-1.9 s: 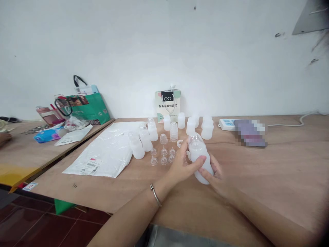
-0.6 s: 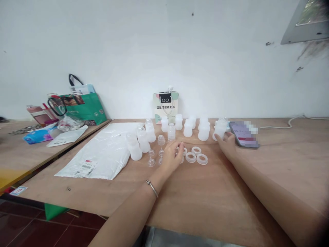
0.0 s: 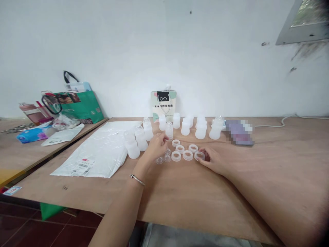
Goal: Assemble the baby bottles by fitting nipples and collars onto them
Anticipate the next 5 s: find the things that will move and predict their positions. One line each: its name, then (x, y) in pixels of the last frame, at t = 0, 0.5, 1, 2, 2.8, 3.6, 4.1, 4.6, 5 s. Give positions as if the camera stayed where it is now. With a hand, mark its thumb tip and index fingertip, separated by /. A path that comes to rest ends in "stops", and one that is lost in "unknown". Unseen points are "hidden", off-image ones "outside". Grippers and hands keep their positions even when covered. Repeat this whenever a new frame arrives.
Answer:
white collar ring: (199, 156) (197, 146) (188, 152) (191, 149) (191, 153) (190, 158) (188, 156) (188, 155) (186, 150)
clear silicone nipple: (167, 158) (170, 151) (173, 143) (189, 148) (191, 153) (191, 158) (190, 156) (190, 155) (188, 150)
left hand: (165, 142)/(169, 141) (169, 159)/(171, 157) (175, 143)/(182, 138) (190, 156)/(193, 148) (193, 160)/(193, 147) (197, 163)/(194, 153) (195, 159)/(191, 150) (195, 160)/(193, 150) (192, 156)/(190, 145)
right hand: (198, 158)/(199, 154) (202, 142)/(197, 145) (192, 149)/(187, 147) (194, 148)/(191, 145) (190, 158)/(189, 150) (190, 158)/(191, 157) (190, 158)/(190, 155) (193, 155)/(194, 155) (197, 147)/(194, 148)

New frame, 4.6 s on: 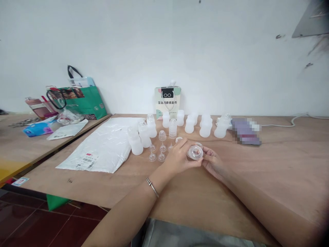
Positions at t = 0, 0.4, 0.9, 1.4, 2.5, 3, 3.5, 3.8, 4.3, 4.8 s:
white collar ring: (195, 152) (192, 148) (194, 149) (200, 147) (205, 153) (201, 154) (195, 141) (190, 138) (178, 134) (187, 141)
clear silicone nipple: (195, 152) (193, 147) (196, 147) (197, 145) hidden hidden hidden hidden hidden hidden
clear bottle cap: (162, 135) (162, 135) (162, 135) hidden (197, 145) (197, 151) (187, 140) (182, 137) (171, 132) (180, 138)
frosted bottle body: (206, 127) (206, 127) (206, 127) (206, 127) (206, 127) (206, 127) (206, 127) (206, 125) (200, 138) (203, 150)
left hand: (201, 158)/(198, 148) (198, 154)/(196, 142) (198, 156)/(197, 144) (180, 133)/(178, 125) (199, 149)/(199, 141) (203, 158)/(204, 147) (191, 142)/(188, 136) (186, 138)/(182, 133) (174, 131)/(173, 129) (184, 136)/(181, 137)
right hand: (198, 153)/(199, 153) (203, 145)/(199, 146) (199, 149)/(199, 146) (204, 145)/(201, 143) (206, 145)/(199, 148) (206, 141)/(193, 145) (210, 137)/(210, 136) (199, 129)/(213, 125) (197, 144)/(203, 134) (203, 156)/(202, 142)

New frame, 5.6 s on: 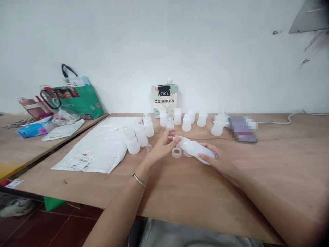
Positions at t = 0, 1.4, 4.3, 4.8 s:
white collar ring: (184, 143) (186, 144) (228, 128) (228, 128)
clear bottle cap: (177, 141) (179, 141) (231, 122) (231, 122)
frosted bottle body: (200, 152) (202, 155) (225, 136) (225, 136)
left hand: (181, 140)/(180, 135) (190, 148)/(189, 141) unknown
right hand: (198, 154)/(196, 146) (200, 155)/(197, 149) (225, 138)/(243, 133) (194, 155)/(190, 148)

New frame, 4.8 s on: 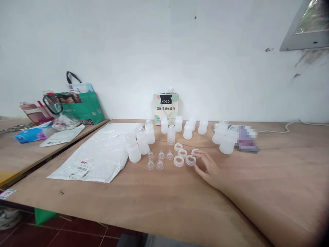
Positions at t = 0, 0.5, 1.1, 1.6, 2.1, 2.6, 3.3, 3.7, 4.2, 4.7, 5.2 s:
white collar ring: (191, 160) (191, 161) (188, 149) (188, 152) (186, 153) (186, 157) (189, 161) (188, 159) (182, 157) (176, 149) (173, 142)
clear silicone nipple: (160, 164) hidden hidden (184, 153) (186, 154) (186, 157) (189, 160) (189, 159) (185, 154) (178, 145) (169, 142)
frosted bottle body: (188, 130) (188, 130) (188, 130) (188, 130) (188, 130) (188, 130) (188, 130) (188, 130) (188, 130) (189, 129) (196, 148)
right hand: (196, 164)/(193, 157) (193, 164)/(192, 164) (192, 150)/(190, 148) (193, 154)/(190, 149) (192, 154)/(188, 152) (187, 160)/(187, 156) (188, 162)/(189, 159) (188, 162)/(189, 158) (195, 146)/(192, 151) (184, 131)/(192, 126) (193, 146)/(195, 139)

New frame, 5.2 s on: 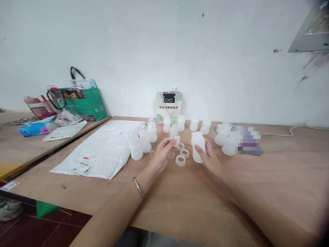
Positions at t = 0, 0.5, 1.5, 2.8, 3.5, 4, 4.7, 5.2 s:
white collar ring: (175, 141) (183, 149) (187, 145) (186, 152) (190, 148) (190, 148) (185, 150) (187, 156)
clear silicone nipple: (171, 141) (177, 146) (182, 140) (182, 146) (186, 142) (186, 142) hidden hidden
frosted bottle body: (198, 148) (197, 158) (201, 161) (197, 169) (199, 162) (198, 161) (196, 164) (197, 169)
clear bottle cap: (174, 128) (174, 128) (174, 128) (174, 128) (175, 127) (174, 134) (179, 145) (182, 151)
left hand: (176, 140)/(177, 140) (182, 147)/(183, 146) (177, 142)/(177, 138) (188, 152)/(191, 150) (179, 129)/(173, 122) (172, 128)/(170, 120) (181, 148)/(181, 139) (183, 152)/(185, 147)
right hand: (196, 146)/(198, 139) (196, 164)/(195, 152) (198, 162)/(199, 155) (193, 169)/(190, 159) (194, 166)/(197, 154) (194, 166)/(196, 154) (192, 171)/(192, 158) (192, 175)/(190, 156)

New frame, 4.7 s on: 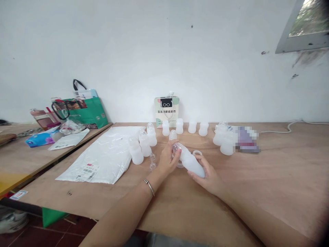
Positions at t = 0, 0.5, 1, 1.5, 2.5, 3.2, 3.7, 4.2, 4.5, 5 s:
white collar ring: (182, 152) (184, 158) (207, 146) (246, 143) (241, 145) stops
frosted bottle body: (194, 165) (195, 170) (206, 157) (241, 152) (237, 155) stops
clear bottle cap: (177, 148) (180, 153) (207, 140) (249, 137) (243, 139) stops
white collar ring: (197, 154) (197, 154) (197, 154) (197, 154) (197, 155) (187, 153) (189, 155) (188, 155) stops
clear silicone nipple: (171, 157) (171, 157) (171, 157) (171, 157) (171, 157) (171, 155) (176, 145) (184, 146) (187, 148) (187, 152)
left hand: (179, 150)/(179, 142) (181, 154)/(183, 149) (191, 160)/(185, 140) (185, 154)/(182, 140) (160, 134)/(167, 136) (172, 157)/(174, 157) (177, 144)/(179, 143) (183, 148)/(183, 147) (185, 150)/(186, 149) (190, 160)/(189, 152)
right hand: (190, 172)/(190, 159) (191, 176)/(188, 158) (199, 158)/(205, 148) (232, 151)/(251, 148) (196, 158)/(198, 148) (190, 150)/(185, 148) (193, 153)/(187, 149) (192, 153)/(186, 150) (192, 152)/(187, 148) (193, 150)/(189, 147)

